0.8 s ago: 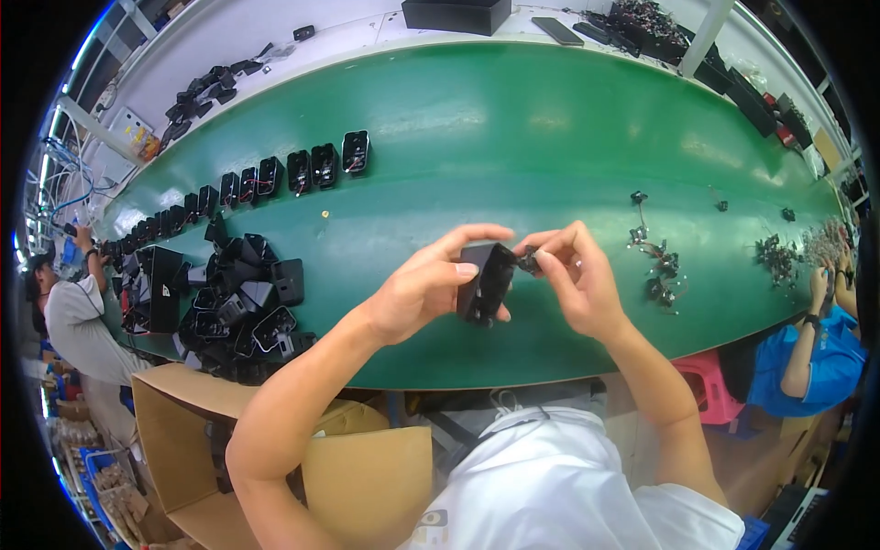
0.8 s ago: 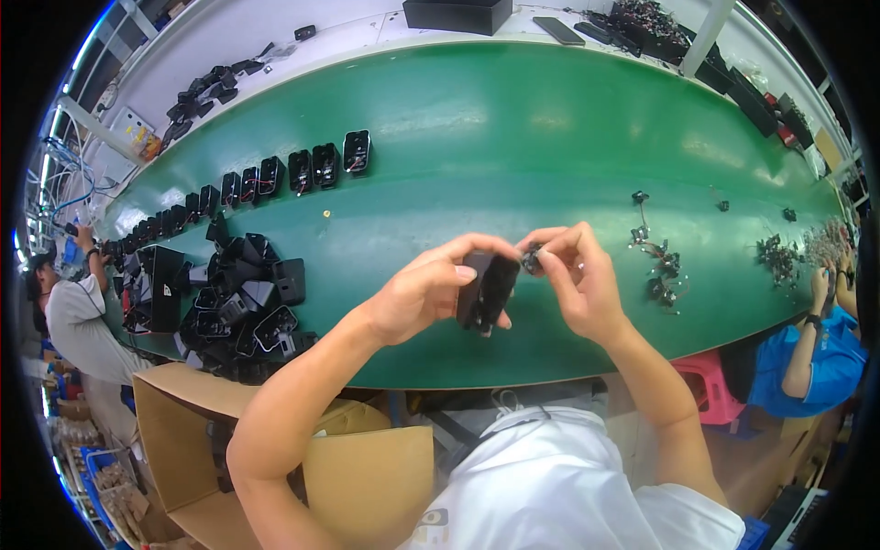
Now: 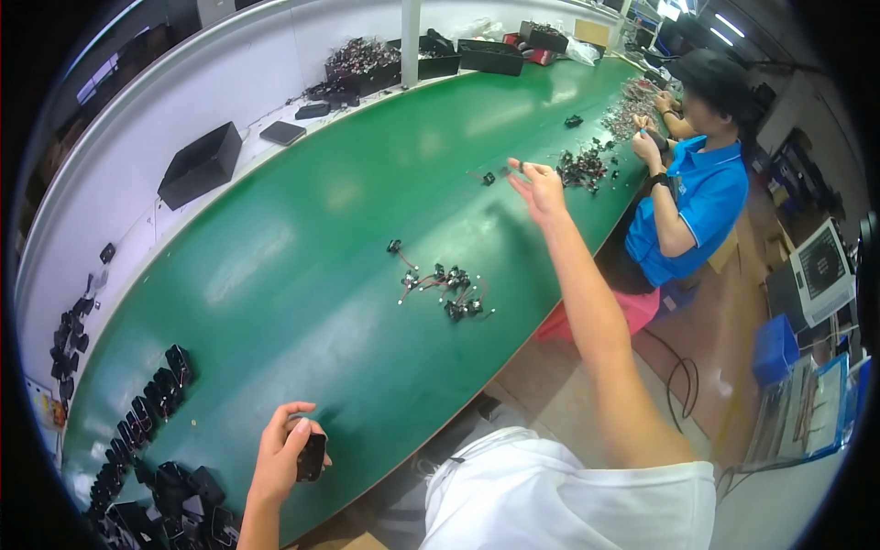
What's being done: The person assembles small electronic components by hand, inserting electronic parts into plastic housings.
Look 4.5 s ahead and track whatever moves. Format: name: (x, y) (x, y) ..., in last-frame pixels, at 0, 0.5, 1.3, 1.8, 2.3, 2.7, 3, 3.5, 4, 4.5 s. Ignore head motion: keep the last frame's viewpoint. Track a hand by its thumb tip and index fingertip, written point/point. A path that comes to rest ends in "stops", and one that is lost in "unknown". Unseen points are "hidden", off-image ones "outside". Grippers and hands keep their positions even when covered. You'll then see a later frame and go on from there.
black plastic housing: (311, 455) (301, 449) (291, 424) (296, 427) (290, 414) (253, 419) (192, 356) (181, 365) stops
black plastic housing: (208, 485) (208, 485) (208, 485) (208, 485) (208, 485) (208, 485) (220, 475) (246, 453) (277, 427) (315, 411)
small black wired component: (510, 169) (493, 177) stops
small black wired component: hidden (341, 374) (309, 422) (314, 435) hidden hidden hidden hidden hidden hidden
left hand: (307, 421)/(311, 408) (270, 426)/(291, 406) (271, 412)/(284, 378) (274, 414)/(287, 379) (281, 395)/(288, 377) (225, 412)/(230, 390) (194, 440)/(182, 432) (242, 486)/(207, 449) (291, 451)/(265, 398) (325, 447)/(300, 380)
right hand: (523, 160)/(518, 163) (356, 363)/(357, 357) (316, 424)/(316, 416) (320, 431)/(316, 423) (324, 439)/(313, 420) (263, 403)/(257, 407) (206, 374)/(207, 360) (205, 353)/(197, 331) (432, 252)/(431, 240) (399, 243)/(393, 233)

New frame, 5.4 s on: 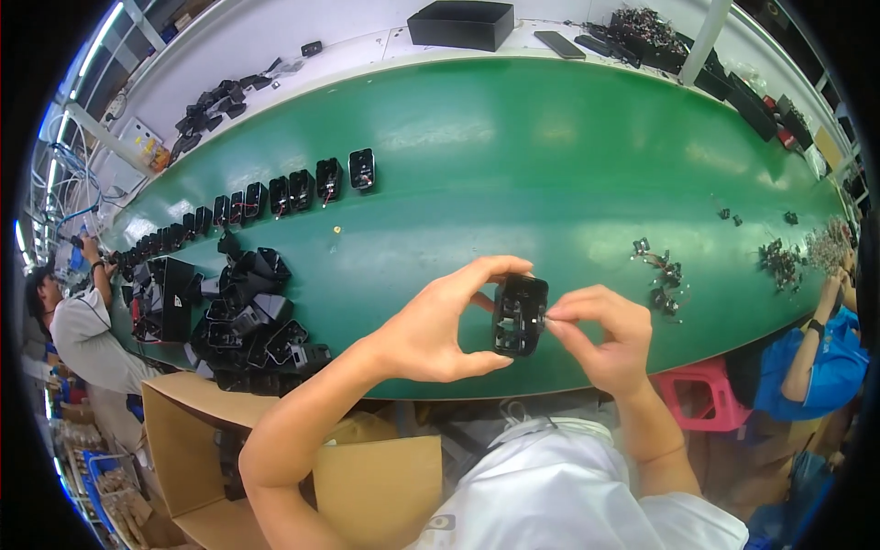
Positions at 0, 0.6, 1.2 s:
black plastic housing: (518, 315) (520, 332) (518, 281)
small black wired component: (542, 320) (540, 353) (542, 307)
left hand: (505, 361)/(528, 266) (504, 372)/(537, 291) (515, 307)/(523, 265)
right hand: (553, 325)/(555, 314) (550, 350)/(553, 340) (538, 303)/(538, 309)

